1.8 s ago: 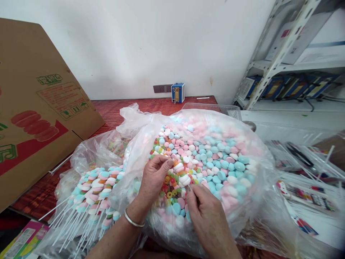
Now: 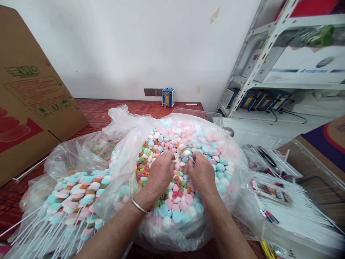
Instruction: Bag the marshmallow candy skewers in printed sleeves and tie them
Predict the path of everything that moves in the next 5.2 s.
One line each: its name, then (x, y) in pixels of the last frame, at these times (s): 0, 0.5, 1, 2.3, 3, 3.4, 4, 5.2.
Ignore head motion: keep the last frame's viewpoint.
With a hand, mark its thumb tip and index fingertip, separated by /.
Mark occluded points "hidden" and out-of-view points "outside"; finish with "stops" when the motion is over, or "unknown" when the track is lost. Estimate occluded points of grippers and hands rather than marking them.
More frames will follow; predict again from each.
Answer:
marshmallow candy skewer: (185, 153) (185, 155) (184, 155) (181, 172) (173, 172) (175, 176) (173, 178) hidden
blue marshmallow: hidden (182, 167) (180, 165) (176, 160) (169, 160) hidden hidden hidden
large plastic bag of marshmallows: (178, 169) (178, 169) (178, 169) (178, 169) (178, 169) (178, 169) (178, 169) (171, 176)
left hand: (174, 163)/(178, 162) (185, 158)/(190, 162) (186, 169)/(186, 161) (179, 163)/(179, 155) (168, 150)/(170, 154) (169, 157)/(176, 166) (163, 168)/(172, 171) (84, 180)/(89, 172)
right hand: (191, 160)/(190, 159) (187, 168)/(186, 166) (188, 167)/(187, 171) (185, 189)/(180, 199) (178, 188)/(175, 201) (176, 190)/(174, 198) (174, 208)/(172, 194) (184, 205)/(177, 198)

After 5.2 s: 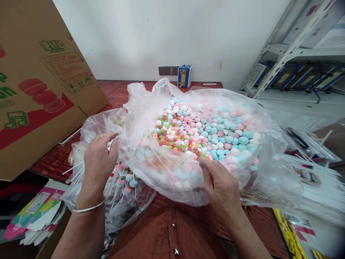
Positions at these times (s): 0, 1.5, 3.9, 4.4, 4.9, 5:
large plastic bag of marshmallows: (194, 140) (191, 138) hidden hidden (182, 137) (185, 133)
left hand: (117, 139)/(119, 135) (229, 140)/(229, 131) unknown
right hand: (205, 166)/(198, 161) (228, 119)/(230, 112) unknown

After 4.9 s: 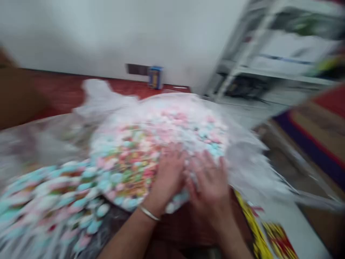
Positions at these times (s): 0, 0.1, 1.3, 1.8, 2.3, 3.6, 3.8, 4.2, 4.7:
large plastic bag of marshmallows: (162, 147) (160, 143) (172, 145) stops
printed candy sleeve: hidden hidden hidden hidden hidden hidden hidden (241, 164) (241, 157)
printed candy sleeve: hidden hidden hidden hidden hidden hidden hidden (240, 162) (239, 154)
right hand: (188, 177)/(185, 162) (198, 198)/(193, 181) (301, 180)/(294, 177) (253, 173)/(252, 169) (256, 166)/(256, 161) (256, 158)/(255, 154) unknown

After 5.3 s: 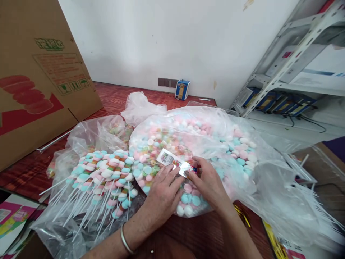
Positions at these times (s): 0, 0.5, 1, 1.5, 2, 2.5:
printed candy sleeve: (177, 164) (178, 169) (183, 175) (182, 189) (177, 207) (178, 205)
printed candy sleeve: (176, 163) (177, 165) (182, 167) (184, 172) (178, 167) (178, 167)
left hand: (180, 188)/(186, 178) (180, 193)/(188, 188) (178, 185)/(188, 196) (192, 193)/(190, 187) (189, 207)/(182, 198) (170, 193)/(169, 192)
right hand: (191, 169)/(192, 160) (198, 164)/(192, 161) (210, 164)/(208, 166) (200, 201)/(197, 190) (197, 214)/(194, 217) (190, 234)/(198, 222)

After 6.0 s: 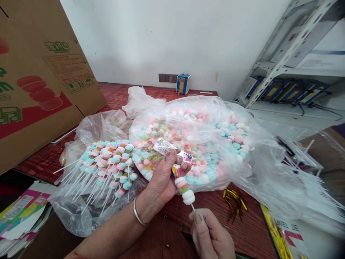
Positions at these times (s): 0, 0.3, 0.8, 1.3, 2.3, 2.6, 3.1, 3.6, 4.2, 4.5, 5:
printed candy sleeve: (171, 158) (174, 160) (177, 162) (186, 166) (183, 158) (184, 159) (193, 161) (185, 164) (191, 158) (189, 158) (198, 164)
marshmallow candy skewer: (184, 187) (184, 183) (185, 182) (189, 176) (187, 170) (188, 167) (193, 162) (185, 166) (191, 159) (190, 159) (199, 165)
left hand: (176, 149)/(178, 154) (180, 149)/(180, 157) (178, 149)/(186, 157) (184, 155)/(191, 166) (188, 151)/(189, 157) (188, 151)/(192, 156) (203, 159)/(202, 167) (186, 146)/(187, 153) (204, 165)/(204, 173) (204, 170)/(211, 175) (207, 184)/(212, 185)
right hand: (195, 215)/(187, 224) (191, 211)/(189, 210) (194, 201)/(182, 211) (193, 194)/(187, 201) (196, 201)/(195, 192) (200, 191)/(191, 202) (200, 188)/(194, 193) (199, 191)/(196, 186) (201, 188)/(195, 178) (203, 185)/(198, 178) (202, 194)/(197, 188)

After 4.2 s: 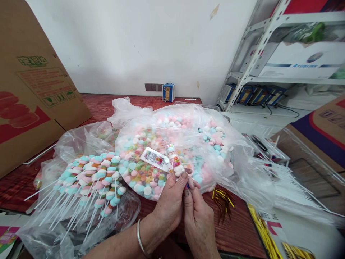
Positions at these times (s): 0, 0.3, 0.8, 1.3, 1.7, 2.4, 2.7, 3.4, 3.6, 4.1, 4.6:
printed candy sleeve: (176, 164) (175, 164) (183, 169) (185, 189) (184, 193) (216, 196) (214, 191) (216, 196) (215, 196) (215, 192) (217, 193)
marshmallow candy skewer: (177, 165) (176, 165) (184, 171) (185, 191) (184, 194) (214, 196) (212, 192) (215, 196) (214, 196) (213, 192) (216, 193)
left hand: (187, 169)/(189, 177) (188, 175)/(195, 179) (192, 188)/(197, 188) (200, 218)/(199, 227) (186, 205)/(187, 214) (201, 203)/(200, 219) (197, 196)/(191, 212) (197, 205)/(194, 208) (194, 209)/(200, 213) (199, 200)/(199, 200) (201, 206)/(205, 201)
right hand: (187, 192)/(183, 183) (188, 189)/(185, 183) (188, 198)/(184, 193) (198, 219)/(190, 231) (220, 210)/(215, 209) (202, 217)/(195, 207) (199, 213)/(194, 218) (204, 214)/(199, 216) (205, 210)/(201, 219) (203, 206)/(199, 211) (207, 205)/(202, 204)

